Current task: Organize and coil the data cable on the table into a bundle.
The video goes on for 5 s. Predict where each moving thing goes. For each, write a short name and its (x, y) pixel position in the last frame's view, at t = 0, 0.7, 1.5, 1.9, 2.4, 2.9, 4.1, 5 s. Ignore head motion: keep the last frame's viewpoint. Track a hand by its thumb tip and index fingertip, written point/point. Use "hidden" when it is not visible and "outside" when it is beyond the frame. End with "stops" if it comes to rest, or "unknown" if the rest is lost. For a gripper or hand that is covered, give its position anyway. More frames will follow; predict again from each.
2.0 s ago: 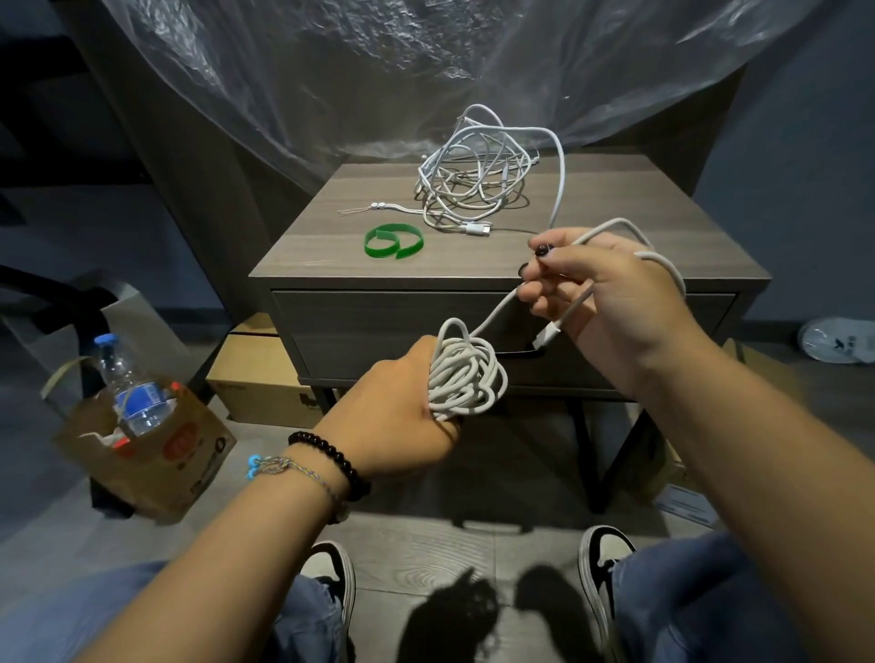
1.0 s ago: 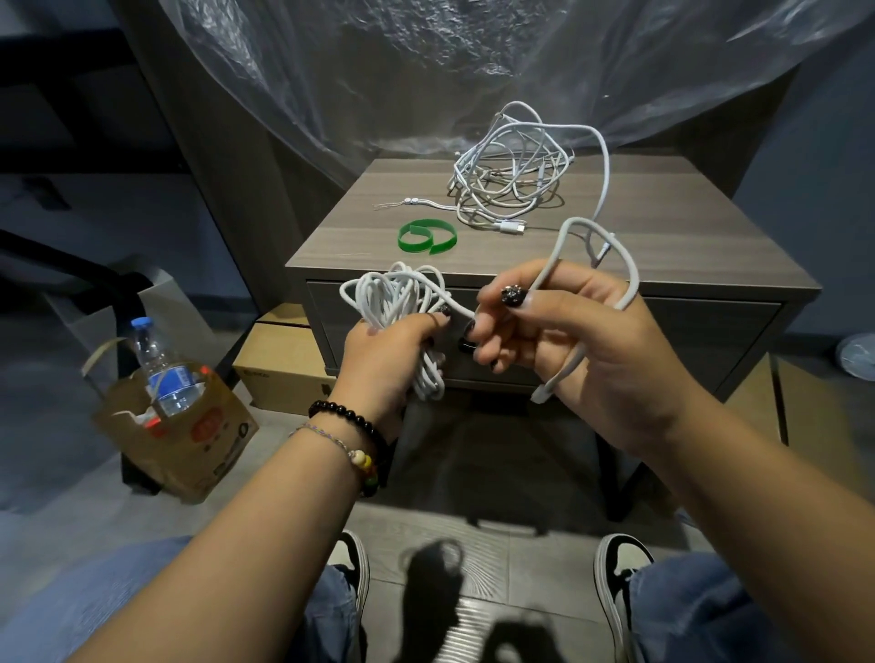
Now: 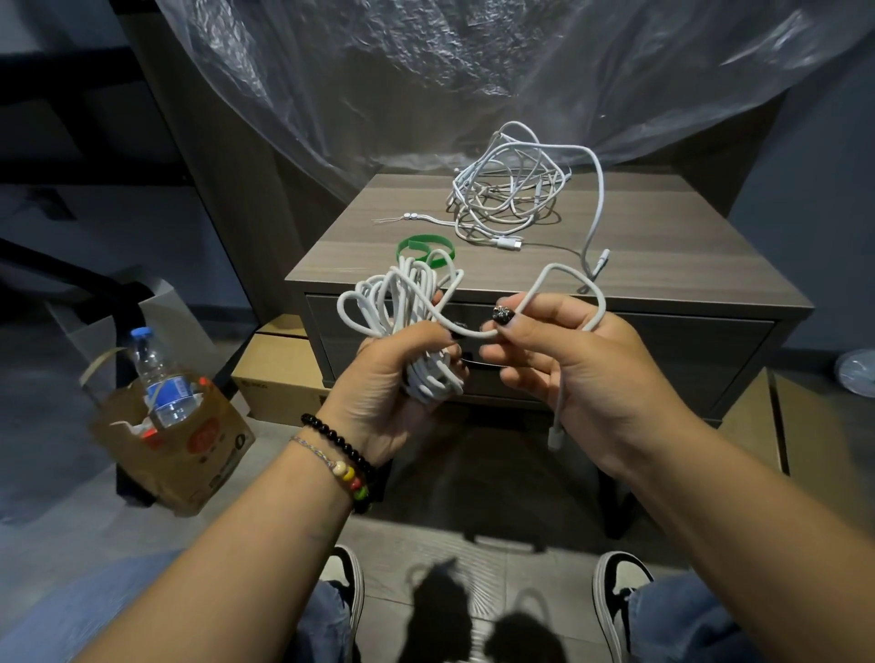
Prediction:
coiled white data cable: (414, 321) (431, 325) (378, 317) (362, 307) (457, 383) (451, 391) (421, 363) (428, 370)
left hand: (454, 340)/(459, 312) (472, 302)/(516, 309) (407, 303)/(424, 288) (384, 288)/(415, 273) (490, 420)/(537, 389) (477, 444)/(504, 422) (454, 379)/(455, 371) (474, 383)/(469, 366)
right hand: (498, 323)/(493, 306) (471, 352)/(471, 332) (448, 370)/(433, 365) (482, 383)/(455, 408) (522, 395)/(529, 394) (549, 376)/(550, 370) (499, 378)/(478, 369) (454, 422)/(469, 383)

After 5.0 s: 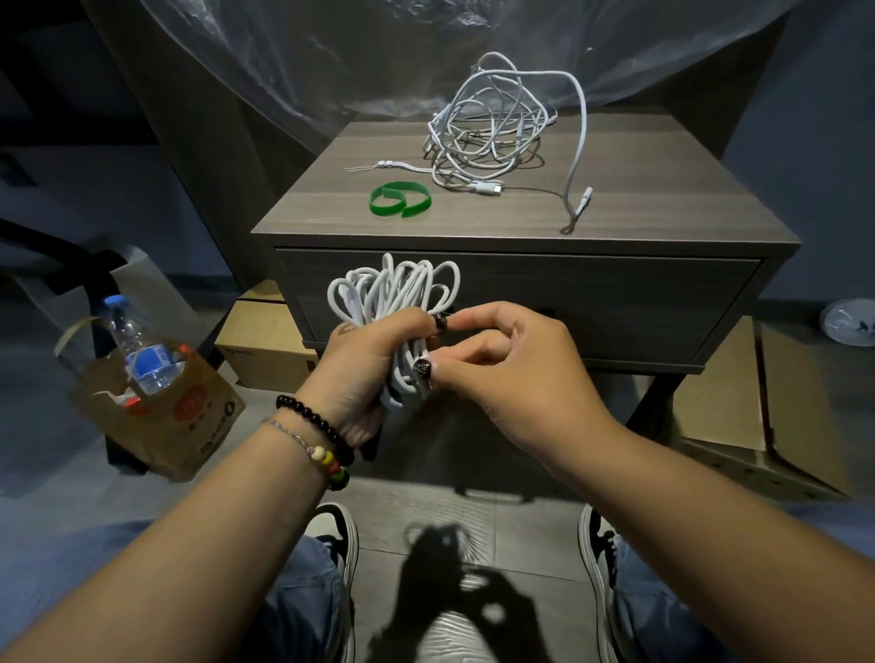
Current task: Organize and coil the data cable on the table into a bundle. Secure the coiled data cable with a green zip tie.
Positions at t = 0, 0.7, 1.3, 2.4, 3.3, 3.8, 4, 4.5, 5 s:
coiled white data cable: (401, 317) (310, 268) (322, 256) (413, 288) (413, 296) (432, 309) (442, 313) (416, 272) (392, 259)
green tie strap: (399, 200) (399, 200) (396, 195) (510, 317) (415, 277) (505, 362) (517, 356) (443, 245) (454, 267)
left hand: (449, 329)/(444, 313) (346, 257)/(338, 269) (357, 246)/(352, 246) (456, 308)/(471, 290) (466, 353)/(494, 282) (447, 249)/(510, 269) (442, 249)/(505, 276) (379, 207)/(474, 245) (361, 210)/(457, 223)
right hand: (427, 368)/(442, 328) (443, 215)/(428, 203) (415, 207)/(411, 202) (525, 274)/(504, 246) (445, 280)/(490, 257) (435, 304)/(487, 260) (449, 308)/(502, 259) (499, 251)/(499, 240) (487, 270)/(456, 251)

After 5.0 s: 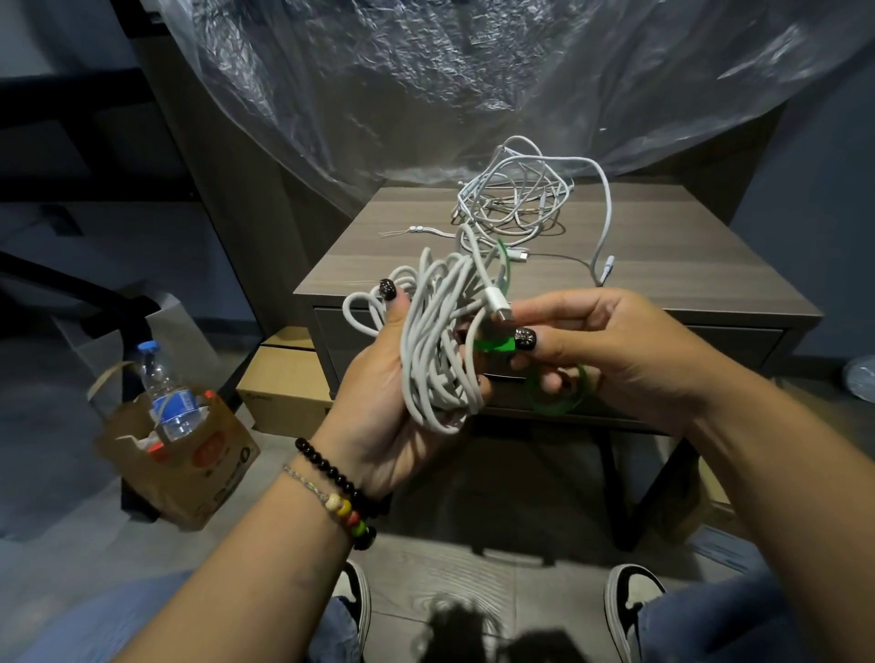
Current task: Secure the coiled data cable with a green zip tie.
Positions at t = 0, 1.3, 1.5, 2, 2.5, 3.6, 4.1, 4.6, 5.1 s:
coiled white data cable: (437, 332) (428, 344) (433, 350) (397, 339) (447, 356) (492, 390) (494, 405) (512, 412) (499, 382)
green tie strap: (498, 343) (487, 414) (499, 423) (473, 395) (542, 425) (509, 380) (476, 418) (514, 403) (509, 364)
left hand: (410, 287)/(498, 300) (479, 357)/(480, 329) (478, 352)/(478, 329) (445, 335)/(439, 318) (491, 375)/(491, 354) (546, 430)/(584, 365) (535, 426)/(564, 385) (509, 367)/(556, 386) (480, 349)/(533, 367)
right hand: (529, 347)/(497, 326) (477, 365)/(481, 384) (474, 375)/(480, 382) (527, 427)/(499, 415) (507, 430)/(501, 458) (540, 417)/(518, 385) (513, 439)/(503, 418) (515, 410)/(539, 405) (533, 368)/(538, 362)

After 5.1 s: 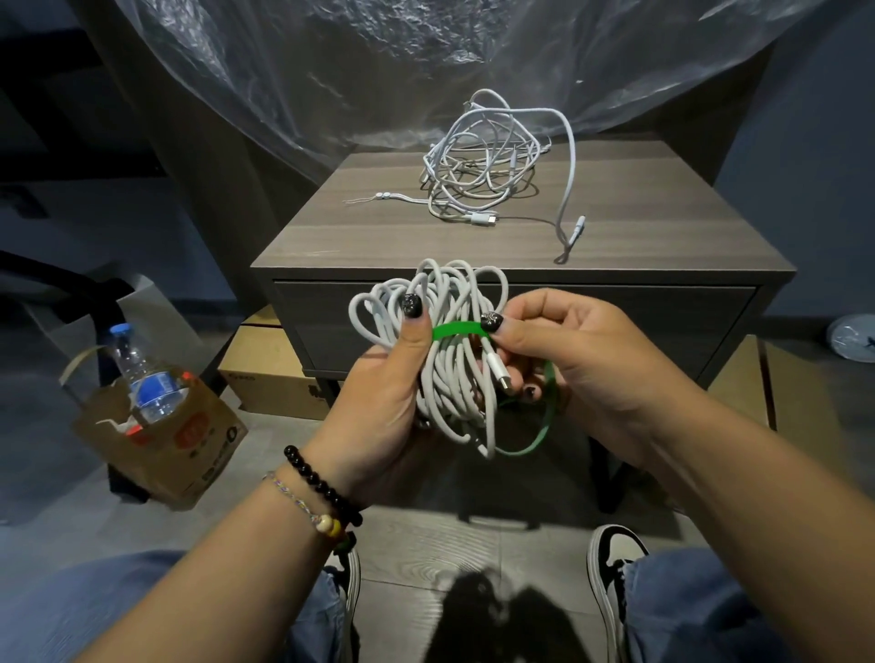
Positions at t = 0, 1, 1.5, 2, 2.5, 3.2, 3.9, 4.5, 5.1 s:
coiled white data cable: (451, 349) (414, 297) (440, 297) (453, 296) (487, 304) (511, 318) (509, 306) (526, 308) (509, 315)
green tie strap: (461, 329) (418, 261) (445, 286) (459, 290) (495, 333) (522, 361) (528, 347) (529, 316) (518, 309)
left hand: (428, 314)/(488, 333) (368, 263)/(469, 262) (398, 251)/(481, 267) (409, 250)/(473, 279) (470, 279)/(492, 275) (499, 317)/(507, 319) (520, 309)/(513, 334) (474, 337)/(465, 343) (490, 317)/(509, 325)
right hand: (487, 333)/(491, 326) (472, 293)/(480, 300) (460, 343)/(457, 357) (487, 369)/(482, 366) (484, 418)/(455, 353) (478, 403)/(494, 390) (482, 375)/(490, 371) (471, 370)/(473, 368) (467, 376)/(458, 363)

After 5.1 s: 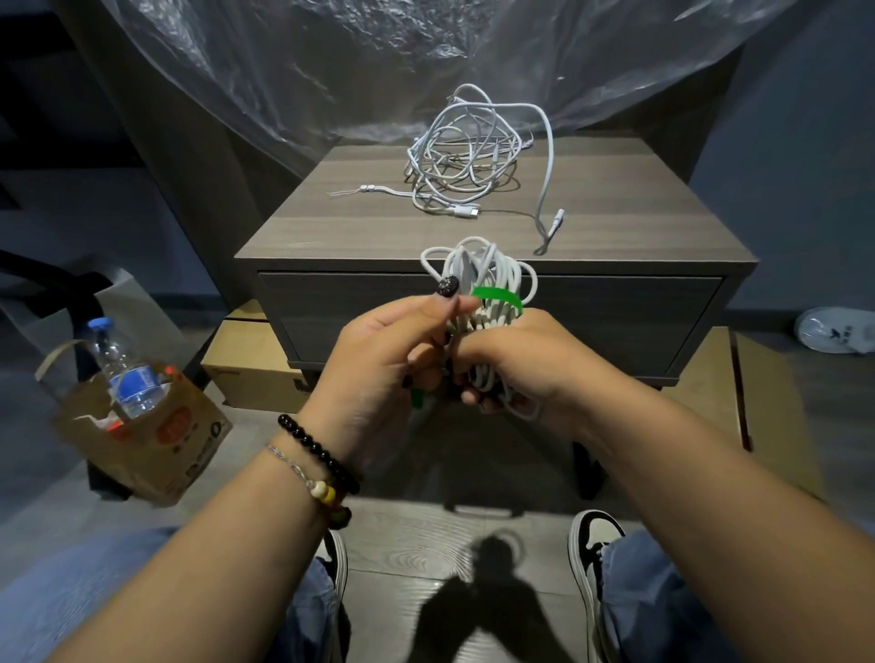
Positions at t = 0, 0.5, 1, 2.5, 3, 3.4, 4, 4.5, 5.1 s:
coiled white data cable: (488, 303) (485, 295) (488, 304) (490, 314) (494, 303) (490, 305) (499, 297) (509, 285) (490, 318)
green tie strap: (496, 297) (492, 296) (495, 307) (475, 308) (502, 316) (495, 327) (502, 329) (511, 314) (496, 348)
left hand: (469, 304)/(487, 312) (466, 298)/(475, 280) (472, 313)/(473, 308) (458, 322)/(456, 339) (458, 324)/(424, 347) (439, 343)/(432, 304) (446, 352)/(437, 298) (463, 343)/(443, 270) (459, 365)/(449, 288)
right hand: (448, 363)/(439, 351) (453, 362)/(452, 362) (461, 371)/(461, 365) (486, 310)/(462, 357) (463, 318)/(488, 356) (458, 335)/(479, 349) (470, 340)/(472, 328) (474, 323)/(500, 330) (485, 367)/(475, 380)

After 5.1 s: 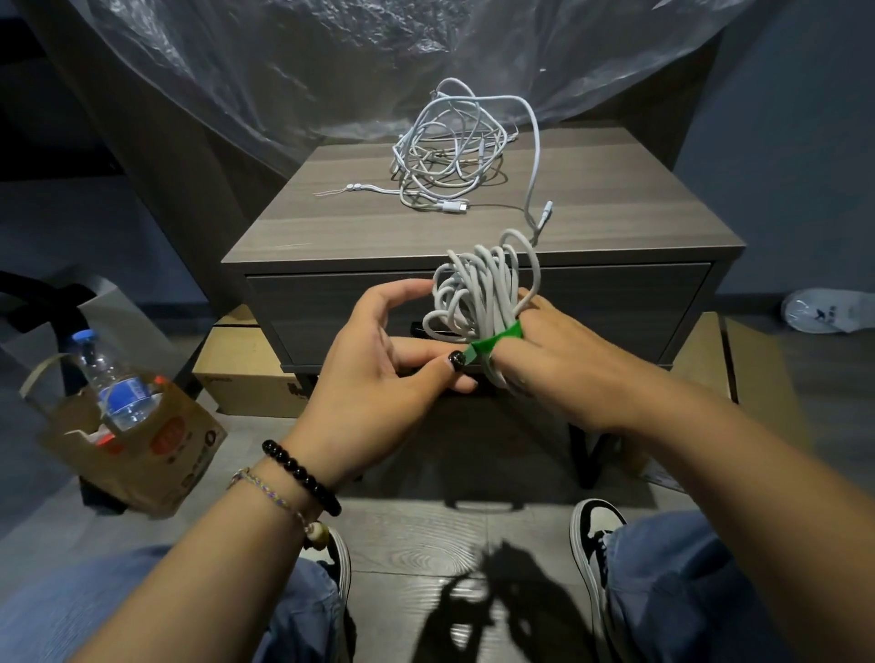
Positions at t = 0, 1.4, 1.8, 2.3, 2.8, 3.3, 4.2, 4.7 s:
coiled white data cable: (485, 312) (485, 246) (486, 255) (450, 268) (464, 260) (455, 252) (446, 303) (486, 294)
green tie strap: (492, 342) (476, 280) (491, 266) (463, 282) (475, 268) (466, 262) (438, 291) (484, 285)
left hand: (456, 360)/(443, 283) (438, 316)/(409, 250) (438, 322)/(410, 255) (434, 337)/(433, 268) (444, 316)/(415, 268) (432, 311)/(429, 277) (425, 297)/(398, 270) (471, 295)/(436, 281)
right hand: (482, 361)/(472, 375) (486, 263)/(491, 225) (478, 276)/(517, 245) (484, 264)/(484, 235) (496, 268)/(483, 252) (458, 288)/(483, 227) (463, 275)/(473, 277) (497, 287)/(499, 267)

